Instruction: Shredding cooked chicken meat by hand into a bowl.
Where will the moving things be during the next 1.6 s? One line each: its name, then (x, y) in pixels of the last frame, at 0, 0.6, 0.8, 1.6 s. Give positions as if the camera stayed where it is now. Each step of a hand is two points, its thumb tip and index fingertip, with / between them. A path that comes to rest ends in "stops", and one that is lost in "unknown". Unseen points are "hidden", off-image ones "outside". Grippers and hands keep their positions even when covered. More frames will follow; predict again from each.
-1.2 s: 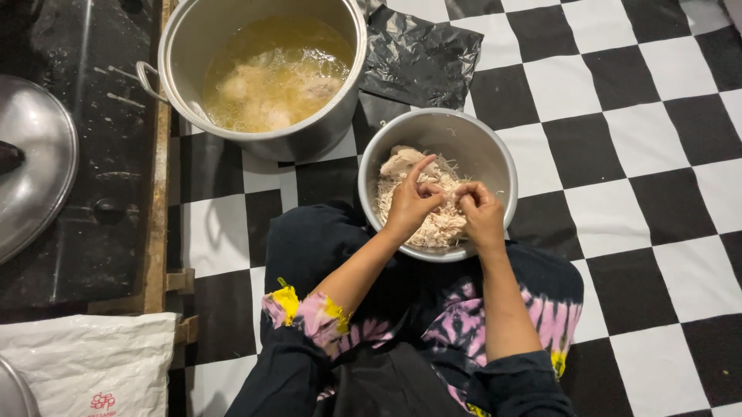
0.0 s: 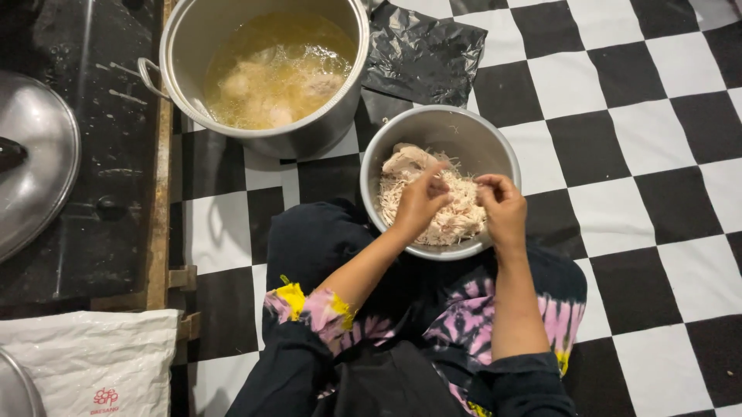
small piece of cooked chicken: (479, 191) (459, 203) (452, 203) (475, 196)
left hand: (453, 201)/(449, 164) (437, 221)/(450, 201) (439, 219)/(447, 190) (443, 195)/(436, 161)
right hand: (479, 191)/(477, 183) (472, 204)/(466, 196) (463, 209)/(460, 201) (477, 199)/(473, 192)

